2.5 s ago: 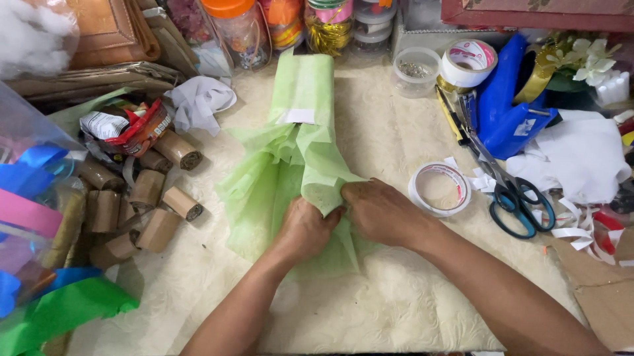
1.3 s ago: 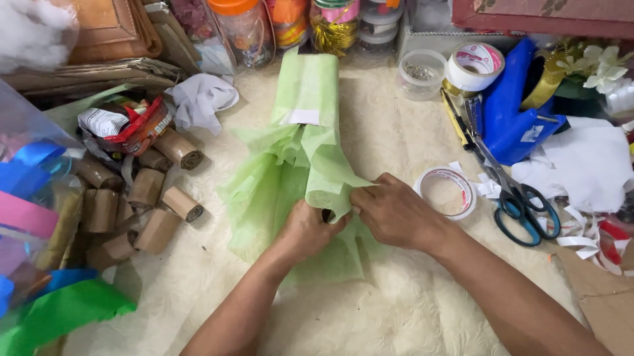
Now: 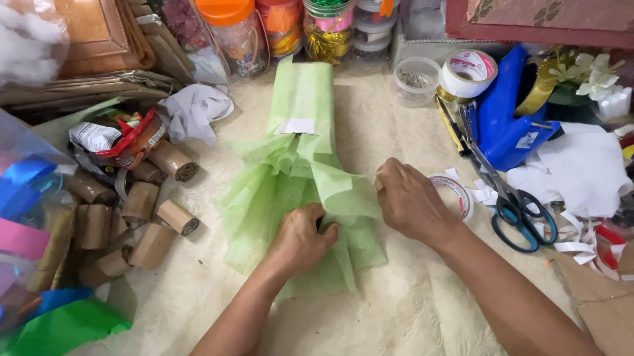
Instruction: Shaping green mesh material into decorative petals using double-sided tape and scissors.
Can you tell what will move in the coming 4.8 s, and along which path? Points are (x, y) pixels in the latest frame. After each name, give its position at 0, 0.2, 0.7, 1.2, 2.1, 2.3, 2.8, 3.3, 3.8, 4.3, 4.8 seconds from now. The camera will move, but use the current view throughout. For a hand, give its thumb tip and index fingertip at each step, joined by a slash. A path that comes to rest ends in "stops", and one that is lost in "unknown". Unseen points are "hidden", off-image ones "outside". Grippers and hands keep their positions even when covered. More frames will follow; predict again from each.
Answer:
left hand: (332, 227)/(326, 232) (338, 234)/(328, 211) (338, 226)/(328, 191) (326, 231)/(312, 240) (343, 218)/(340, 204) (342, 216)/(337, 196) (346, 220)/(337, 179) (347, 223)/(335, 205) (346, 223)/(331, 209) (342, 223)/(330, 206) (342, 223)/(332, 204)
right hand: (384, 183)/(383, 191) (402, 179)/(405, 180) (517, 183)/(518, 189) (594, 218)/(591, 225) (493, 196)/(483, 189) (481, 193)/(481, 196) (498, 187)/(487, 189) (488, 179)/(485, 185) (488, 198)/(481, 194) (490, 202)/(481, 199) (477, 200)/(481, 203)

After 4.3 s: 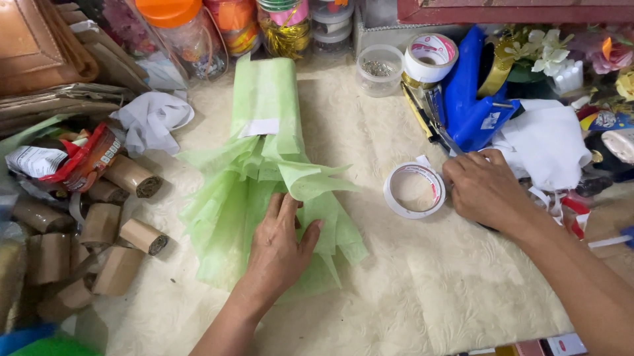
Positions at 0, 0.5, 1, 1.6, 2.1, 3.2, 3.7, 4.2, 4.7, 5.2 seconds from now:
left hand: (316, 223)/(302, 207) (317, 223)/(304, 204) (316, 224)/(306, 199) (336, 228)/(332, 217) (354, 244)/(355, 233) (348, 242)/(353, 242) (352, 247)/(359, 245) (350, 244)/(357, 244) (350, 245)/(361, 237) (354, 270)/(369, 224)
right hand: (462, 185)/(453, 182) (450, 184)/(454, 186) (474, 171)/(463, 170) (442, 228)/(421, 218) (387, 255)/(360, 238) (377, 247)/(353, 240) (381, 253)/(356, 242) (372, 266)/(357, 239) (371, 258)/(353, 239) (370, 257)/(361, 218)

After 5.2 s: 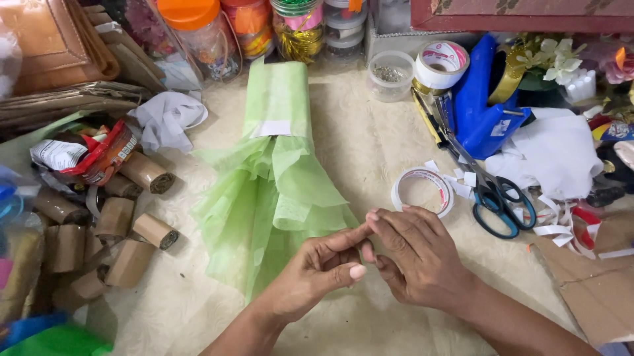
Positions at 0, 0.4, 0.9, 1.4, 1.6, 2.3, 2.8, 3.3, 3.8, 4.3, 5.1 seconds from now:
thin white double-sided tape roll: (422, 194) (422, 194) (422, 194) (422, 194) (422, 194) (422, 194) (422, 194) (422, 194) (422, 194) (417, 195) (397, 191)
left hand: (362, 269)/(377, 225) (367, 276)/(386, 243) (375, 310)/(400, 259) (370, 304)/(394, 260) (373, 332)/(402, 286) (314, 276)/(326, 253) (314, 260)/(319, 206) (317, 258)/(323, 221) (317, 259)/(322, 229) (370, 296)/(383, 266) (409, 215)/(398, 206)
right hand: (378, 257)/(371, 218) (397, 254)/(378, 231) (485, 210)/(479, 210) (579, 202)/(575, 213) (596, 211)/(580, 211) (599, 203)/(592, 190) (596, 204)/(585, 191) (586, 210)/(579, 175) (444, 190)/(437, 171) (421, 182)/(417, 170) (436, 162)/(423, 158)

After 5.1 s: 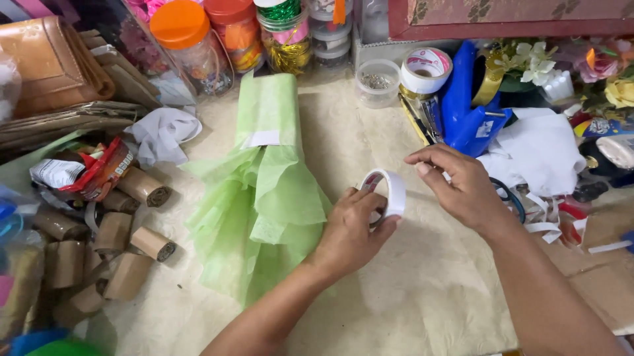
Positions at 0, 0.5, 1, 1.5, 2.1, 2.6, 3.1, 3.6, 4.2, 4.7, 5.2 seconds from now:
thin white double-sided tape roll: (382, 196) (375, 190) (372, 192) (376, 203) (382, 223) (372, 217) (366, 215) (366, 217) (363, 228) (363, 234) (360, 234)
black-handled scissors: (492, 186) (492, 186) (492, 186) (492, 186) (492, 186) (492, 186) (467, 176) (485, 178) (432, 211) (432, 216) (432, 218)
left hand: (396, 218)/(385, 210) (390, 213)/(381, 202) (386, 215)/(376, 187) (398, 214)/(360, 173) (389, 213)/(383, 186) (377, 198)/(377, 180) (371, 195)/(369, 171) (375, 197)/(374, 171) (379, 204)/(387, 185) (383, 211)/(391, 194) (382, 211)/(390, 192)
right hand: (420, 166)/(408, 163) (394, 185)/(389, 176) (388, 196)/(383, 180) (395, 190)/(392, 190) (394, 184)/(391, 186) (453, 161)/(454, 132) (483, 198)/(482, 172) (511, 210)/(508, 181) (468, 236)/(444, 213) (467, 235)/(442, 215) (473, 239)/(450, 221)

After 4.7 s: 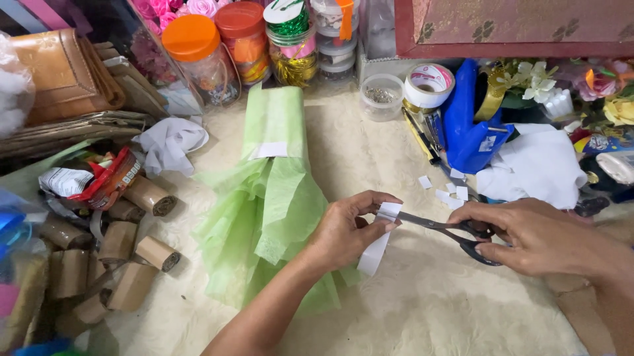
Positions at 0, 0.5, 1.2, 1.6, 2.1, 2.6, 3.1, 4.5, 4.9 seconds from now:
thin white double-sided tape roll: (374, 245) (373, 246) (371, 245) (374, 241) (376, 244) (375, 245) (376, 245) (374, 233) (375, 189)
black-handled scissors: (440, 227) (440, 229) (437, 217) (445, 229) (435, 231) (435, 232) (439, 235) (455, 222) (438, 209)
small white tape piece: hidden hidden (390, 193) (381, 182) hidden hidden hidden hidden hidden
small white tape piece: hidden hidden hidden hidden hidden hidden (391, 215) (391, 196) (383, 200)
left hand: (392, 222)/(400, 206) (392, 222)/(399, 204) (393, 223)/(397, 189) (387, 222)/(388, 177) (393, 232)/(394, 180) (392, 232)/(395, 181) (393, 234)/(397, 180) (384, 229)/(388, 163) (394, 210)/(410, 150)
right hand: (474, 247)/(449, 227) (480, 251)/(457, 233) (483, 247)/(453, 215) (487, 264)/(464, 234) (478, 250)/(448, 236) (482, 252)/(450, 233) (484, 256)/(459, 239) (508, 254)/(475, 220) (444, 232)/(458, 221)

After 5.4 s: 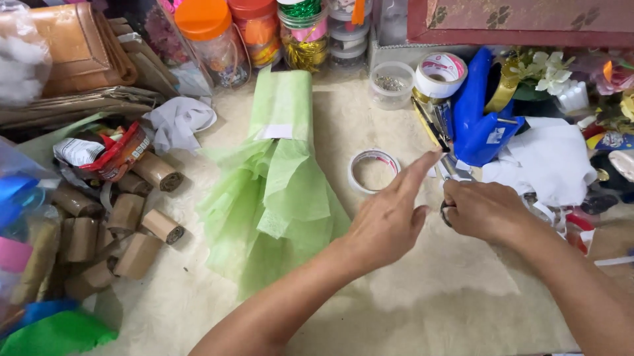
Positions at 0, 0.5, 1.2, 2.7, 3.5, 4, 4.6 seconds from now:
black-handled scissors: (451, 176) (432, 180) stops
small white tape piece: hidden (331, 151) (239, 158) hidden hidden hidden hidden
small white tape piece: (370, 187) (355, 192) (308, 157) (347, 105) (316, 228) (327, 191) (313, 209)
left hand: (418, 212)/(436, 153) (337, 217)/(330, 143) (286, 228)/(255, 166) (305, 200)/(277, 144) (299, 155)/(288, 105) (292, 155)/(286, 105) (287, 157)/(279, 101)
right hand: (454, 206)/(458, 210) (359, 185)/(357, 180) (332, 222)/(313, 156) (350, 158)/(352, 108) (328, 229)/(316, 229) (338, 180)/(332, 189) (322, 195)/(321, 209)

